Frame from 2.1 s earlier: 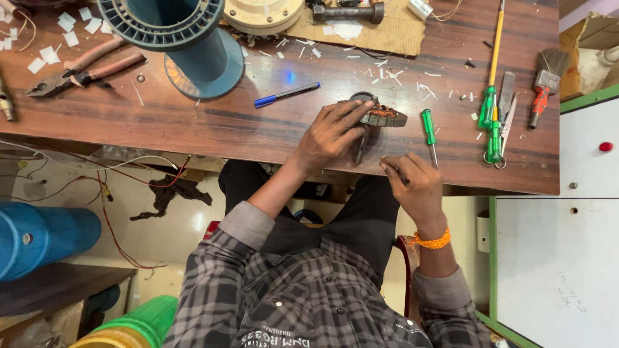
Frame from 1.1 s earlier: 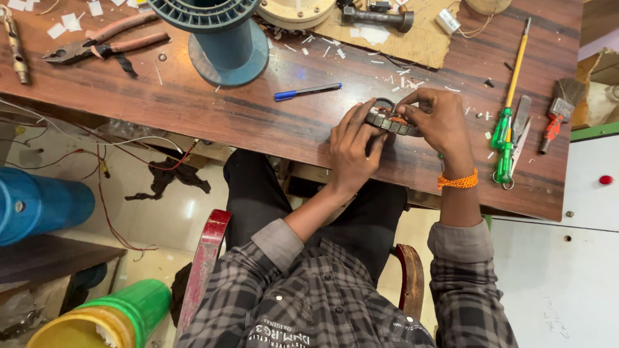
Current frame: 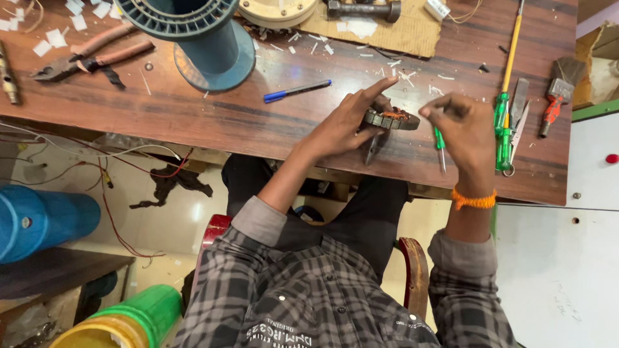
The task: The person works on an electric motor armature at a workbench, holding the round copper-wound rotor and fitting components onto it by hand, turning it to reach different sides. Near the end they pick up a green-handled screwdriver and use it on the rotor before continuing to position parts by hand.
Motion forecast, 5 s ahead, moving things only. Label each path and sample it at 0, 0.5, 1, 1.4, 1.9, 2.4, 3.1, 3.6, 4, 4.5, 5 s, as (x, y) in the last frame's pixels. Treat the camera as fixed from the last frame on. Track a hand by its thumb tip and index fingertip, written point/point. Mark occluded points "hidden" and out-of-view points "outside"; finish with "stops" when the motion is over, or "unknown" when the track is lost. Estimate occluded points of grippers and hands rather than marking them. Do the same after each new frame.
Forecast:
left hand: (384, 136)/(391, 80) (388, 141)/(407, 103) (365, 145)/(375, 133) (374, 136)/(366, 132) (375, 137)/(370, 132) (375, 134)/(369, 130) (380, 137)/(392, 99) (370, 153)/(383, 136) (373, 156)/(379, 137) (370, 140)/(368, 134) (383, 125)/(381, 124)
right hand: (423, 111)/(427, 108) (385, 153)/(386, 150) (368, 169)/(373, 167) (399, 129)/(401, 124) (403, 105)/(403, 99) (397, 91)/(399, 87) (402, 150)/(403, 145) (381, 151)/(380, 150) (379, 168)/(378, 162) (385, 116)/(391, 112) (410, 95)/(414, 91)

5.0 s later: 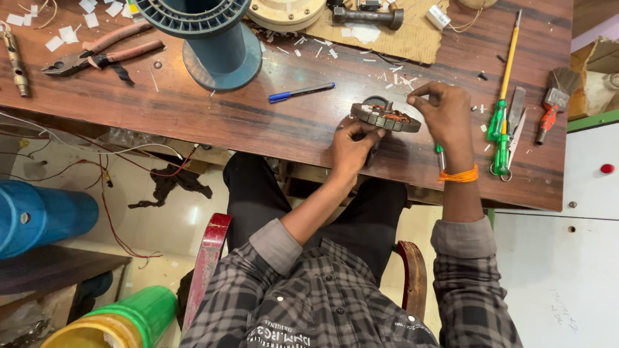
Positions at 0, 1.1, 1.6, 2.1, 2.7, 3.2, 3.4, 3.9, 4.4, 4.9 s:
left hand: (384, 129)/(382, 129) (375, 157)/(389, 138) (375, 145)/(379, 133) (381, 136)/(377, 138) (383, 134)/(376, 135) (387, 140)/(395, 96) (388, 139)/(398, 103) (385, 142)/(399, 114) (370, 146)/(380, 133) (373, 133)/(369, 128)
right hand: (411, 101)/(414, 97) (386, 150)/(385, 142) (398, 166)/(399, 161) (391, 110)/(393, 104) (414, 103)/(420, 101) (410, 142)/(415, 139) (400, 145)/(407, 139) (408, 146)/(401, 139) (381, 164)/(376, 152) (396, 146)/(399, 141)

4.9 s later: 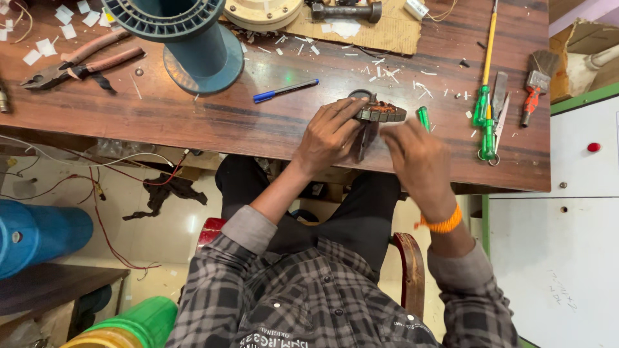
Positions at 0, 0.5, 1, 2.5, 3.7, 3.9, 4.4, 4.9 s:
left hand: (360, 128)/(356, 123) (368, 133)/(364, 131) (368, 135)/(371, 116) (358, 143)/(365, 132) (365, 129)/(360, 133) (368, 127)/(359, 130) (370, 131)/(374, 84) (360, 127)/(373, 110)
right hand: (384, 139)/(386, 133) (386, 101)/(383, 97) (396, 96)/(399, 92) (370, 154)/(370, 146) (379, 91)/(388, 87) (388, 85)/(399, 82) (404, 127)/(406, 127) (375, 143)/(376, 141)

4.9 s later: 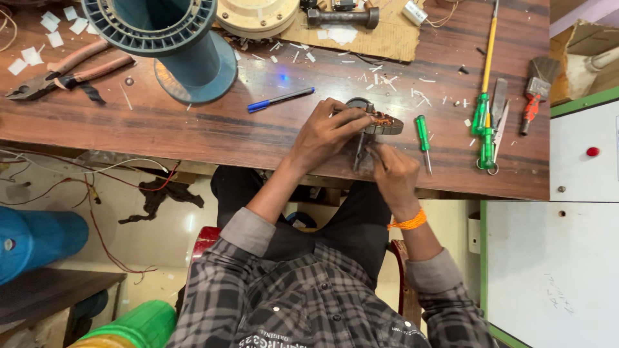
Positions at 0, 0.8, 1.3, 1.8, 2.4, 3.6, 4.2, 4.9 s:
left hand: (357, 133)/(371, 116) (352, 160)/(368, 139) (361, 148)/(362, 144) (367, 133)/(367, 133) (364, 139)/(372, 93) (356, 152)/(366, 134) (363, 133)/(358, 131) (363, 136)/(360, 130)
right hand: (373, 149)/(373, 147) (364, 164)/(368, 161) (377, 134)/(379, 129) (386, 96)/(388, 91) (400, 133)/(403, 130) (375, 162)/(373, 156) (382, 102)/(383, 97) (388, 96)/(393, 90)

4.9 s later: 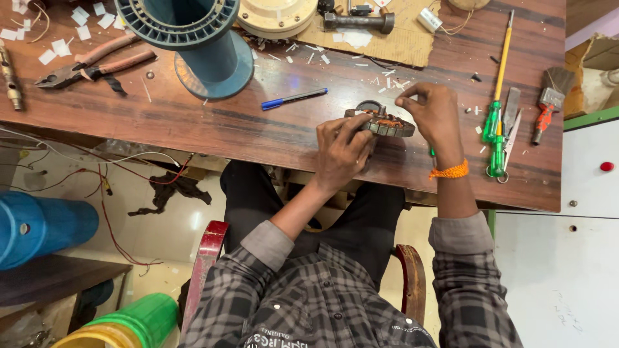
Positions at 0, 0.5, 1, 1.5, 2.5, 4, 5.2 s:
left hand: (373, 139)/(371, 133) (379, 145)/(390, 102) (372, 147)/(403, 134) (372, 152)/(375, 139) (372, 146)/(369, 151) (378, 142)/(391, 115) (367, 152)/(383, 138)
right hand: (400, 101)/(405, 95) (408, 147)/(410, 144) (390, 159)/(389, 153) (387, 170)/(389, 166) (390, 115)/(395, 111) (396, 144)/(400, 143) (388, 151)/(386, 148)

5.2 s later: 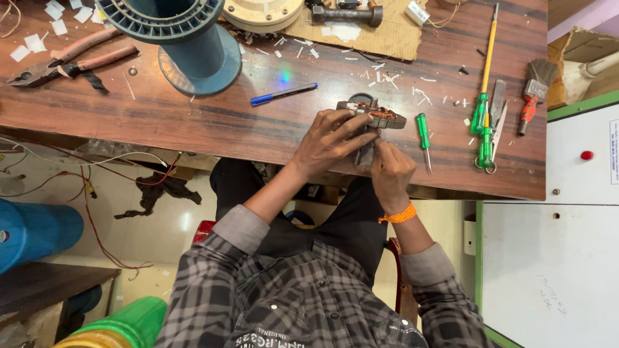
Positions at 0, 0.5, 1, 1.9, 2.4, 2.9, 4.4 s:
left hand: (358, 147)/(373, 132) (359, 136)/(363, 127) (362, 133)/(356, 130) (369, 137)/(378, 96) (359, 151)/(379, 134) (354, 147)/(359, 135) (366, 136)/(378, 99)
right hand: (378, 145)/(377, 142) (366, 157)/(368, 150) (378, 108)/(383, 104) (397, 136)/(400, 132) (378, 142)/(376, 142) (369, 161)/(371, 156) (405, 102)/(408, 100)

